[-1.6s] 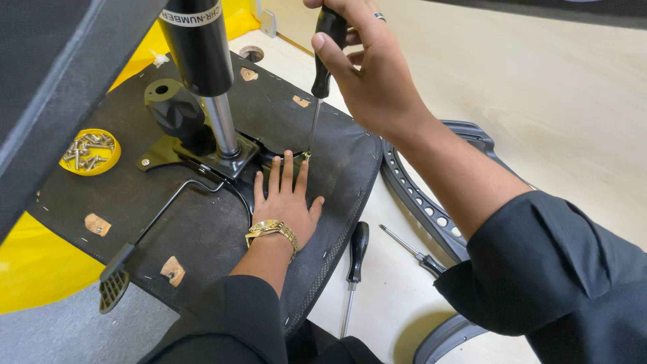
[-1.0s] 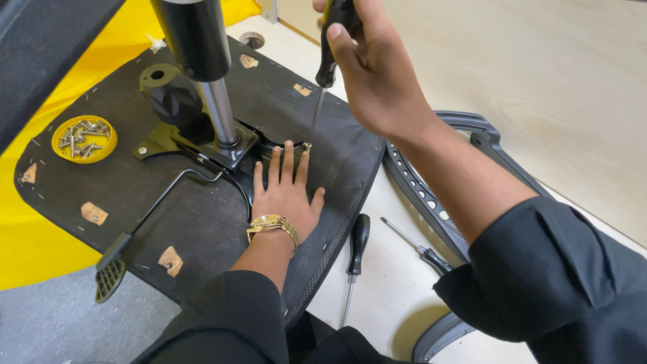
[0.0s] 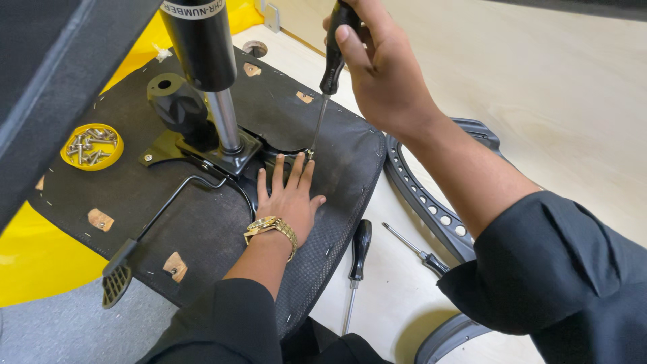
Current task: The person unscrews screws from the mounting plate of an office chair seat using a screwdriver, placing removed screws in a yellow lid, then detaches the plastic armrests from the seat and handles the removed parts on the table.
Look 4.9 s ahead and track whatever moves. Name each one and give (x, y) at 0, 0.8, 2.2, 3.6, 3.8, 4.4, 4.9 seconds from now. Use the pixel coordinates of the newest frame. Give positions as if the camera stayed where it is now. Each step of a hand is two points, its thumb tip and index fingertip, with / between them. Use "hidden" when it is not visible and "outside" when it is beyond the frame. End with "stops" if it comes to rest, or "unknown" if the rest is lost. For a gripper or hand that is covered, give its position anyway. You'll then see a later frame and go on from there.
left hand: (322, 198)/(310, 160) (321, 196)/(309, 157) (315, 190)/(313, 154) (322, 202)/(322, 167) stops
right hand: (337, 30)/outside (350, 35)/(333, 6) (330, 24)/outside (321, 41)/(312, 1) (310, 30)/outside (325, 31)/outside (339, 34)/(337, 5)

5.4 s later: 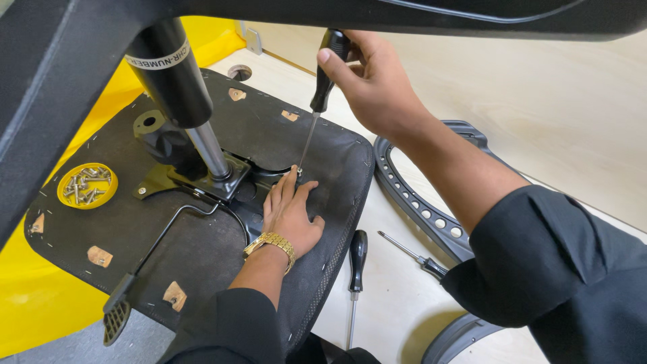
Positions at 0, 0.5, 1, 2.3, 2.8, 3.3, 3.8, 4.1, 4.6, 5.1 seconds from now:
black-handled screwdriver: (320, 98) (315, 98) (308, 103) (303, 102) (309, 102) (321, 105) (310, 105) (305, 107) (314, 106) (310, 111)
right hand: (325, 56)/(320, 34) (317, 52)/(307, 33) (316, 59)/(302, 19) (300, 56)/(289, 24) (310, 45)/(302, 37) (323, 68)/(320, 46) (307, 62)/(300, 40) (296, 64)/(284, 36) (315, 67)/(308, 37) (307, 81)/(303, 51)

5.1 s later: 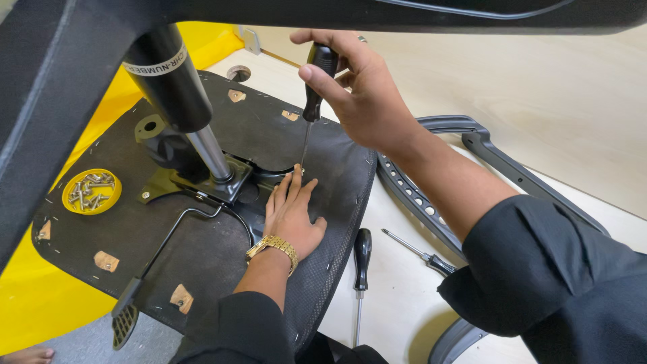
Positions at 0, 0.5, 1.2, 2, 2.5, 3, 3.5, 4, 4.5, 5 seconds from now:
black-handled screwdriver: (312, 106) (302, 104) (321, 100) (332, 99) (310, 103) (301, 103) (308, 99) (308, 102) (308, 103) (303, 103)
right hand: (308, 77)/(304, 46) (291, 65)/(280, 30) (324, 65)/(319, 35) (341, 60)/(338, 41) (304, 64)/(295, 34) (292, 66)/(280, 30) (301, 55)/(294, 35) (306, 51)/(295, 30) (304, 63)/(293, 41) (302, 51)/(284, 34)

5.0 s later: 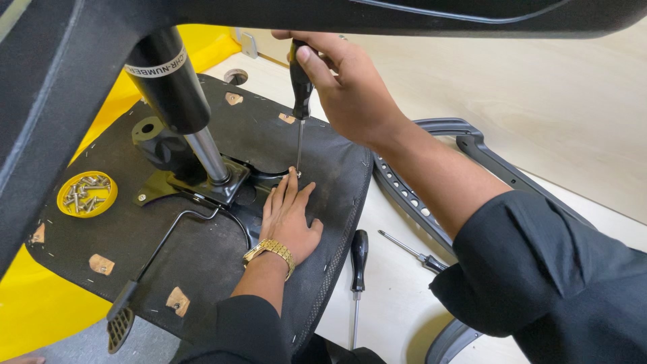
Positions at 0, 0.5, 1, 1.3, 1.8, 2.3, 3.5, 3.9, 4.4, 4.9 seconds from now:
black-handled screwdriver: (301, 105) (305, 107) (313, 107) (319, 105) (311, 108) (305, 112) (298, 112) (303, 110) (300, 111) (296, 113)
right hand: (300, 53)/(281, 38) (297, 70)/(287, 45) (307, 62)/(300, 39) (328, 62)/(315, 36) (310, 71)/(300, 34) (298, 79)/(289, 44) (291, 76)/(267, 37) (302, 69)/(283, 22) (298, 75)/(272, 27) (290, 75)/(267, 35)

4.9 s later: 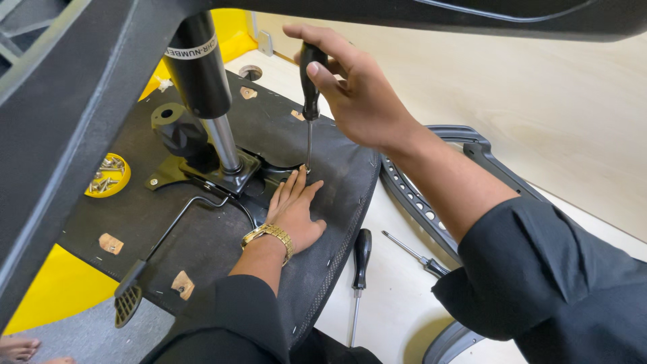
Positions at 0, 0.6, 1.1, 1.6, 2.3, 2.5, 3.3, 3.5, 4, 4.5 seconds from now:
right hand: (308, 67)/(290, 28) (314, 76)/(299, 37) (317, 76)/(305, 36) (320, 68)/(308, 31) (311, 78)/(297, 36) (310, 71)/(296, 34) (307, 75)/(290, 35) (304, 71)/(286, 33) (311, 72)/(296, 41) (309, 73)/(302, 43)

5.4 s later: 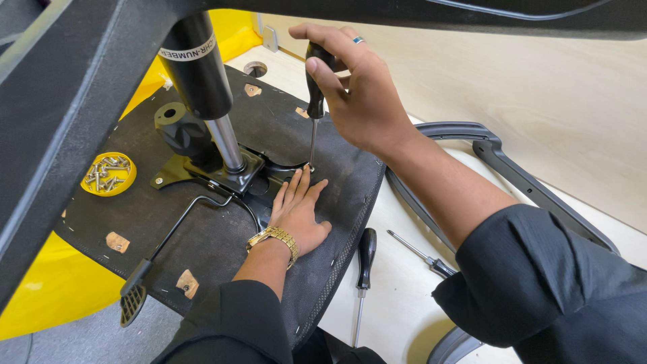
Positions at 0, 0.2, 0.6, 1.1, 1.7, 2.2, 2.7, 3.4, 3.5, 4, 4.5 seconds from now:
right hand: (311, 65)/(297, 30) (314, 61)/(302, 27) (310, 69)/(300, 38) (302, 76)/(283, 41) (300, 64)/(279, 27) (306, 64)/(293, 27) (306, 71)/(294, 37) (307, 63)/(288, 25) (303, 67)/(287, 36) (293, 77)/(280, 40) (290, 80)/(276, 39)

